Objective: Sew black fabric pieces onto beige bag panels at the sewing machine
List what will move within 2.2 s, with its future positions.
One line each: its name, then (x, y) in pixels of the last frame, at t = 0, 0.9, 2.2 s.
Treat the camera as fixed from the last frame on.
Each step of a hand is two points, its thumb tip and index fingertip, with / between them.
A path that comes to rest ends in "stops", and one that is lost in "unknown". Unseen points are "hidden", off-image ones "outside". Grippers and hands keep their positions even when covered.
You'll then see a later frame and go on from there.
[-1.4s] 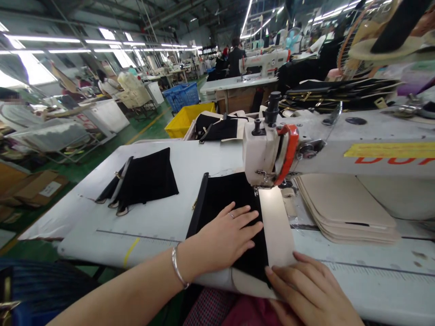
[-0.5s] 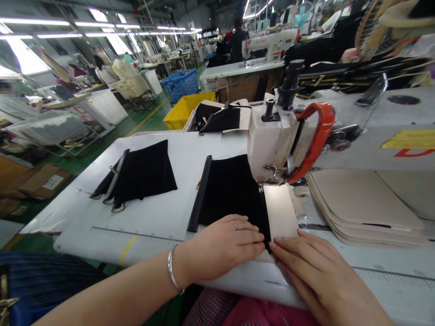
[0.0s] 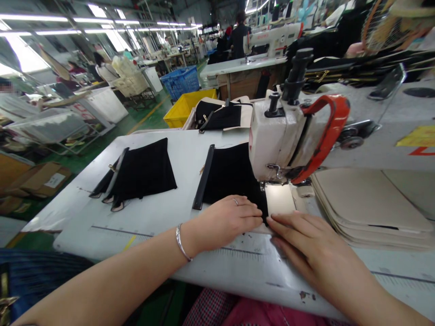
black fabric piece with zipper: (230, 176) (230, 155) (228, 139)
beige bag panel: (279, 198) (273, 189) (243, 182)
left hand: (252, 226)/(265, 225) (250, 193)/(260, 189) (213, 133)/(212, 128)
right hand: (280, 242)/(268, 224) (273, 208)/(267, 194) (276, 206)/(272, 192)

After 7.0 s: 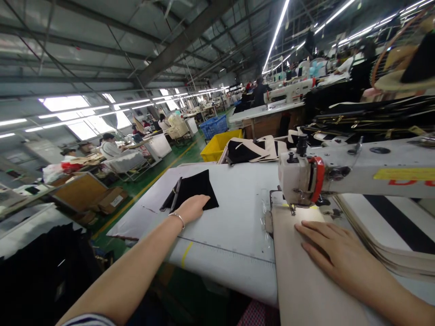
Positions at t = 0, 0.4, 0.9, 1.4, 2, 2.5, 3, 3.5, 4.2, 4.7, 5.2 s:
black fabric piece with zipper: (196, 189) (220, 198) (255, 268) (269, 272) (277, 273) (276, 273) (275, 272) (276, 261) (270, 249) (273, 261) (276, 265)
beige bag panel: (313, 272) (313, 282) (326, 295) (333, 299) (337, 299) (339, 299) (339, 300) (329, 273) (336, 295) (341, 309) (342, 304)
left hand: (203, 205)/(210, 198) (226, 218)/(233, 210) (257, 214)/(252, 207) (276, 219)/(274, 216) (289, 216)/(289, 216) (290, 221)/(295, 220) (290, 227)/(297, 223) (304, 322)/(312, 280) (281, 282)/(295, 270) (284, 280)/(298, 272) (289, 278)/(303, 273)
right hand: (306, 249)/(298, 229) (305, 242)/(296, 223) (307, 240)/(297, 223) (309, 240)/(298, 222) (304, 242)/(298, 221) (304, 244)/(298, 223) (305, 243)/(298, 222) (329, 295)/(314, 273) outside outside outside

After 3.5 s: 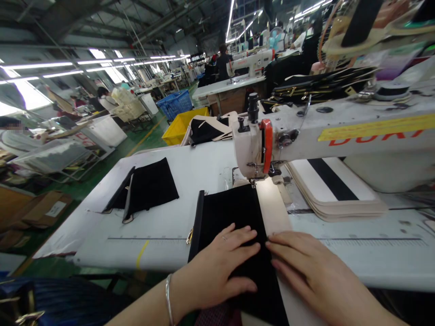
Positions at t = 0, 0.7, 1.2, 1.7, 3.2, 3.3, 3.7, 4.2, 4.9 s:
black fabric piece with zipper: (232, 243) (228, 228) (232, 238) (235, 242) (234, 249) stops
beige bag panel: (280, 237) (285, 253) (288, 264) (289, 260) stops
left hand: (259, 290)/(266, 248) (242, 256)/(254, 240) (244, 253)/(256, 242) (248, 251)/(260, 243) unknown
right hand: (280, 257)/(269, 241) (369, 276)/(388, 305) outside outside outside outside outside outside outside

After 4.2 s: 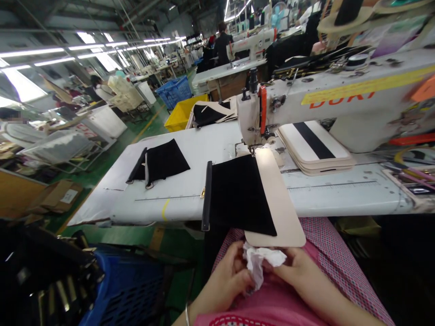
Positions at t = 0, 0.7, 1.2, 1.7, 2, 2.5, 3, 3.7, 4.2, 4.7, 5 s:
white tissue: (260, 263) (255, 272) (243, 267) (233, 274) (230, 245) (278, 170) (258, 155) (253, 156) (259, 158) (265, 150) (260, 150)
left hand: (252, 269)/(252, 247) (232, 242)/(238, 253) (223, 243)/(225, 254) (222, 249)/(222, 262) (215, 235)/(211, 237) (254, 168)/(252, 167) (239, 158)/(240, 158) stops
right hand: (264, 261)/(258, 252) (269, 260)/(254, 250) (285, 248)/(296, 279) (290, 270)/(285, 273) unknown

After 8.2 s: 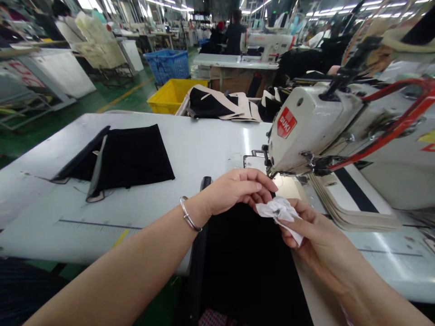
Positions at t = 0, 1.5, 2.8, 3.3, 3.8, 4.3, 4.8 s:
white tissue: (281, 215) (276, 178) (265, 174) (266, 173) (266, 181) (270, 180) (261, 170)
left hand: (268, 194)/(278, 193) (277, 179)/(274, 174) (272, 174)/(264, 178) (267, 174)/(264, 177) (270, 180)/(266, 176) (271, 183)/(273, 181) (265, 173)/(262, 170)
right hand: (280, 215)/(281, 210) (287, 204)/(279, 200) (285, 206)/(274, 204) stops

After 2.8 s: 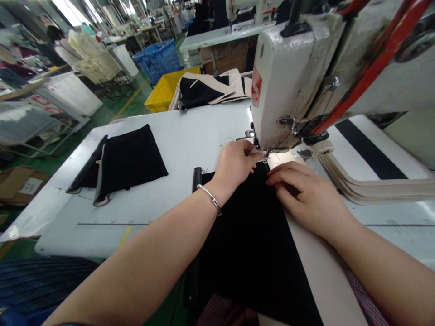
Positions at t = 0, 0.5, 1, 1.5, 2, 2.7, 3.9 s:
white tissue: (258, 155) (260, 153) (260, 162) (264, 161) (252, 152) (258, 155) (211, 171)
left hand: (265, 153)/(258, 159) (261, 155)/(259, 158) (264, 160)/(259, 157) (266, 164)/(268, 161) (256, 154)/(253, 151) (261, 158)/(252, 155) (214, 179)/(210, 171)

